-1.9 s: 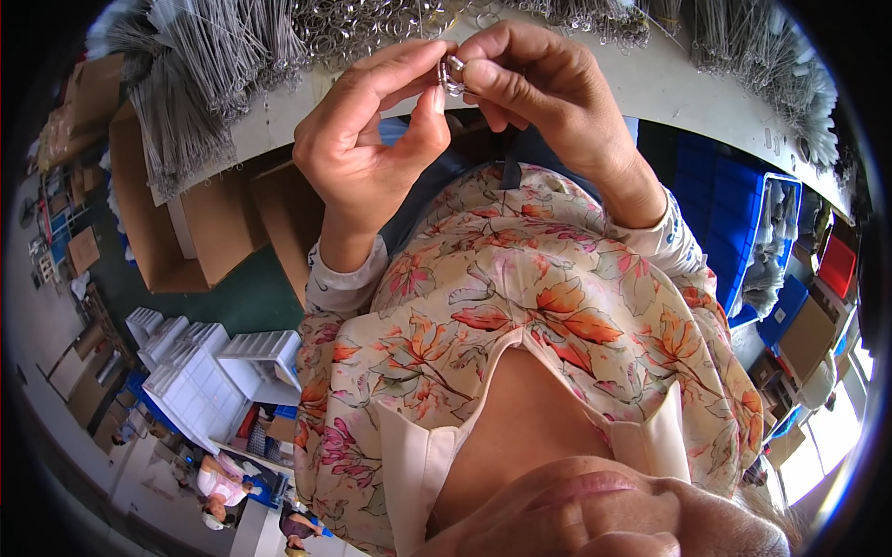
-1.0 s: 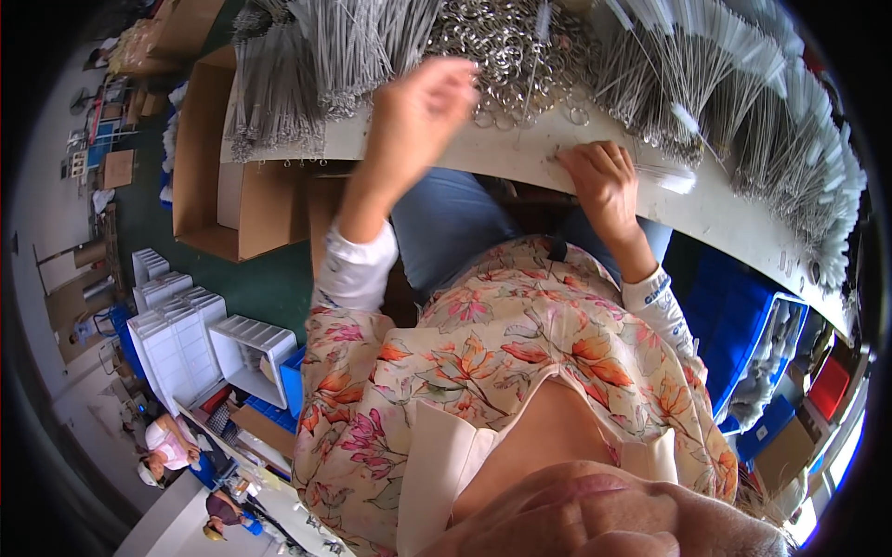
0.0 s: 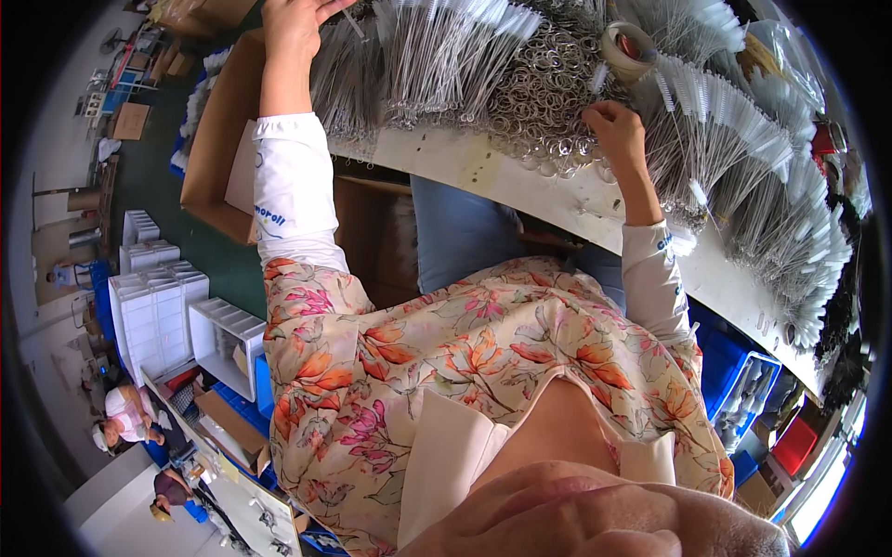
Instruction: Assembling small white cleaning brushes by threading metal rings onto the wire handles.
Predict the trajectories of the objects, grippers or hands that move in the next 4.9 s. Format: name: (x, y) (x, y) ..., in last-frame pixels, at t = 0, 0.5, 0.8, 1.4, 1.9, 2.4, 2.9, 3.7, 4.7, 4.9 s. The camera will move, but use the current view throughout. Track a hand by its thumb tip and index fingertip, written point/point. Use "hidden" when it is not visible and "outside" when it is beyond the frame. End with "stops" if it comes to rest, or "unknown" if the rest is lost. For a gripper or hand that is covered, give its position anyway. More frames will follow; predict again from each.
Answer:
single white wire brush: (348, 19) outside outside (397, 3) (497, 51) hidden hidden hidden (707, 172) hidden
small bunch of white wire brushes: hidden (703, 113) (767, 234) (758, 221) (754, 222) hidden hidden hidden (737, 203) (676, 279)
left hand: outside (399, 43)/(392, 43) outside (410, 47)/(423, 39) (517, 83)/(533, 84) (478, 98)/(496, 102) (474, 107)/(495, 110) (489, 96)/(499, 97) (695, 237)/(701, 219) (703, 255)/(707, 247)
right hand: (588, 113)/(591, 111) (686, 145)/(670, 128) (758, 241)/(758, 230) (743, 226)/(746, 224) (740, 226)/(735, 219) (777, 231)/(776, 223) (757, 178)/(760, 177) (853, 269)/(849, 265) (712, 233)/(697, 214) (724, 242)/(700, 232)

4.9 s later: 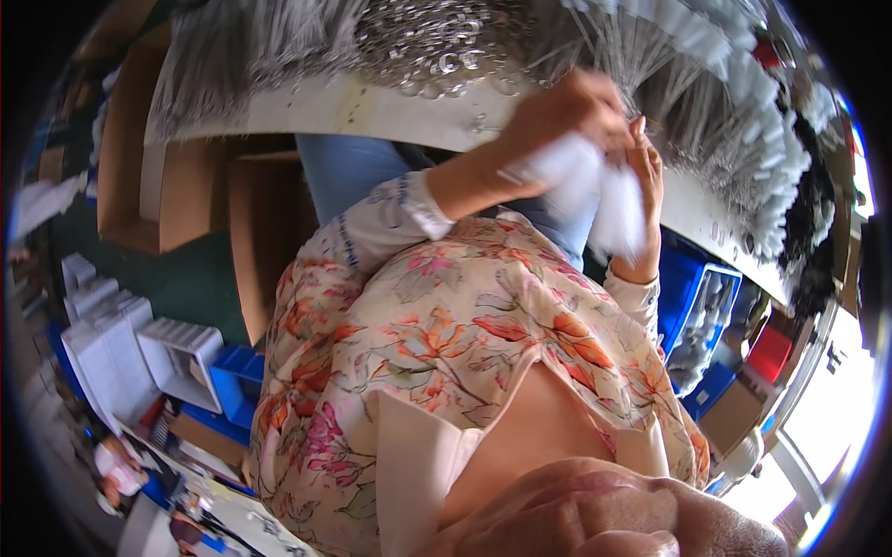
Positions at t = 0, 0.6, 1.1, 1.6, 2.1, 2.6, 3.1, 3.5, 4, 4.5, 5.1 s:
set of white brushes on a metal ring: (555, 138) (555, 138) (555, 138) (499, 130) (503, 127) (530, 113) (517, 126) (389, 168) (253, 237) (284, 234) (326, 298)
small bunch of white wire brushes: (592, 174) (676, 220) (696, 216) (601, 165) (581, 156) (552, 146) (523, 147) (398, 178) (262, 251) (277, 244) (326, 298)
left hand: (617, 138)/(620, 127) (562, 194)/(567, 171) (480, 127)/(465, 114) (467, 107)/(481, 92) (480, 110)/(509, 96) (486, 80)/(514, 47) (496, 78)/(509, 69) (331, 129)/(352, 124) (176, 244)/(197, 219) (359, 173)/(347, 154) (370, 291)/(364, 283)
right hand: (644, 127)/(612, 120) (606, 186)/(603, 186) (627, 186)/(626, 182) (499, 138)/(493, 131) (515, 133)/(497, 142) (553, 87)/(532, 93) (542, 113)/(520, 107) (407, 143)/(392, 132) (260, 208)/(242, 199) (358, 141)/(358, 139) (406, 221)/(403, 215)

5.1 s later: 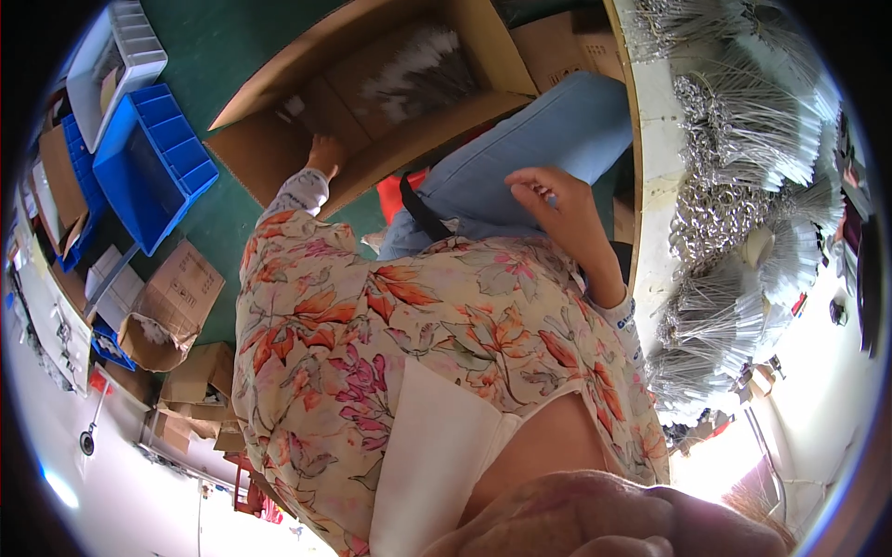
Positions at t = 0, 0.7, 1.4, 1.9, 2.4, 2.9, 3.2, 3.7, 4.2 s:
left hand: (336, 153)/(338, 142) (376, 137)/(373, 133) (367, 142)/(354, 144) (390, 136)/(384, 136) (395, 106)/(394, 106) (448, 100)/(447, 104) (524, 56)/(518, 63) (425, 103)/(433, 111) (392, 130)/(395, 128)
right hand: (518, 191)/(516, 183) (610, 151)/(611, 169) (597, 128)/(595, 136) (605, 139)/(603, 149) (602, 147)/(600, 157) (576, 138)/(578, 136) (579, 132)/(582, 132) (586, 133)/(581, 128) (601, 156)/(612, 183)

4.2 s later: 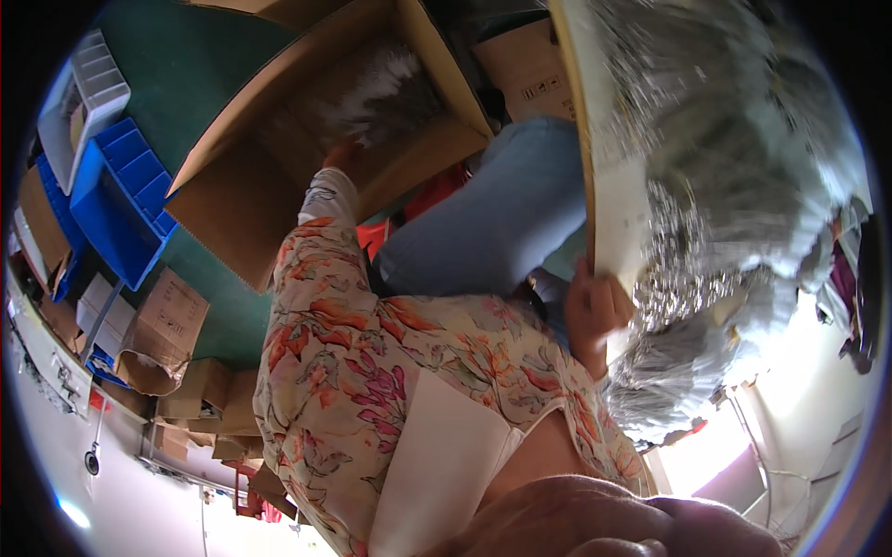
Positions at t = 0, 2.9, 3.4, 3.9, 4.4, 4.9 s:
large bundle of ringed white brushes: (383, 95) (372, 68) (383, 62) (393, 60) (376, 36) (391, 76)
left hand: (365, 138)/(368, 134) (381, 77)/(402, 69) (402, 74)/(411, 74) (405, 76)/(419, 73) (368, 59)/(387, 53) (344, 107)/(393, 93)

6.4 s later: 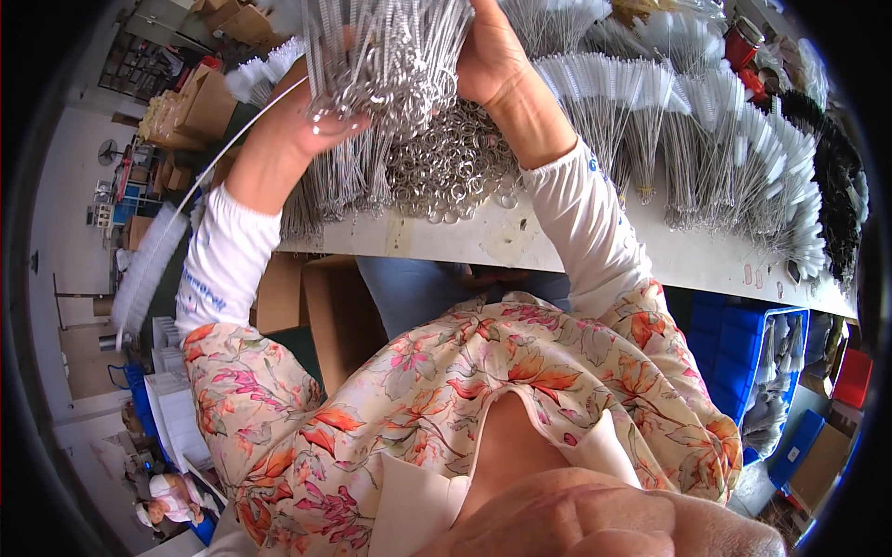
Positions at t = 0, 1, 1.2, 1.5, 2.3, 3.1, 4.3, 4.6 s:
large bundle of ringed white brushes: (387, 49) (408, 83) (413, 85) (410, 83) (407, 88) (405, 69) (436, 71) (435, 74)
left hand: (344, 42)/(374, 43) (358, 99)/(377, 101) (359, 120)/(375, 115) (371, 159)/(387, 120) (375, 62)/(388, 74) (433, 155)/(368, 70) (443, 104)/(348, 84) (454, 92)/(366, 59)
right hand: outside (444, 52)/(432, 53) (447, 51)/(433, 51) (448, 47)/(434, 46) (440, 56)/(427, 53) (437, 61)/(424, 63) (453, 92)/(497, 70) (452, 118)/(497, 89)

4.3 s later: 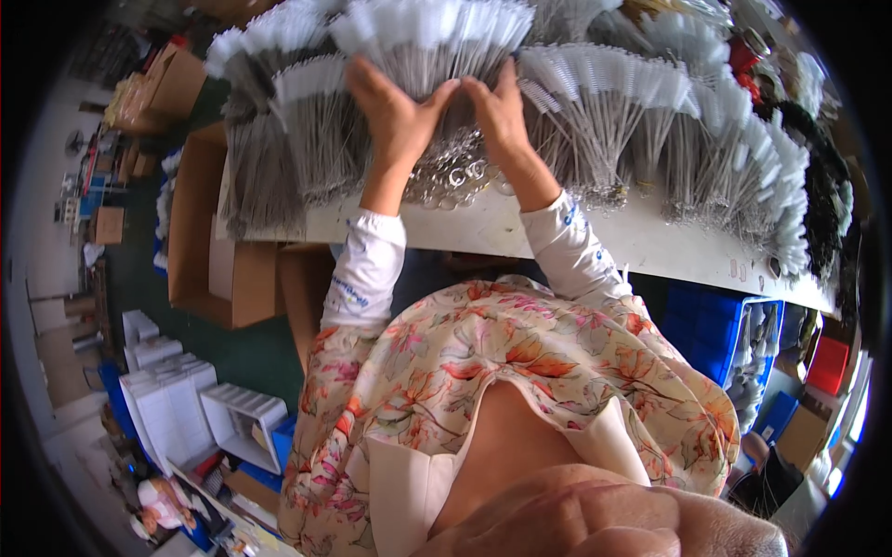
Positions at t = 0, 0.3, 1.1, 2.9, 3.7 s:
large bundle of ringed white brushes: (432, 58) (437, 58) (433, 89) stops
left hand: (449, 90)/(350, 62) (461, 79)/(376, 36) (369, 158)/(314, 122) (393, 240)/(391, 222) (400, 167)/(395, 156)
right hand: (461, 79)/(501, 61) (458, 105)/(501, 80) (635, 37)/(643, 40) (593, 34)/(604, 36) (570, 226)/(572, 208)

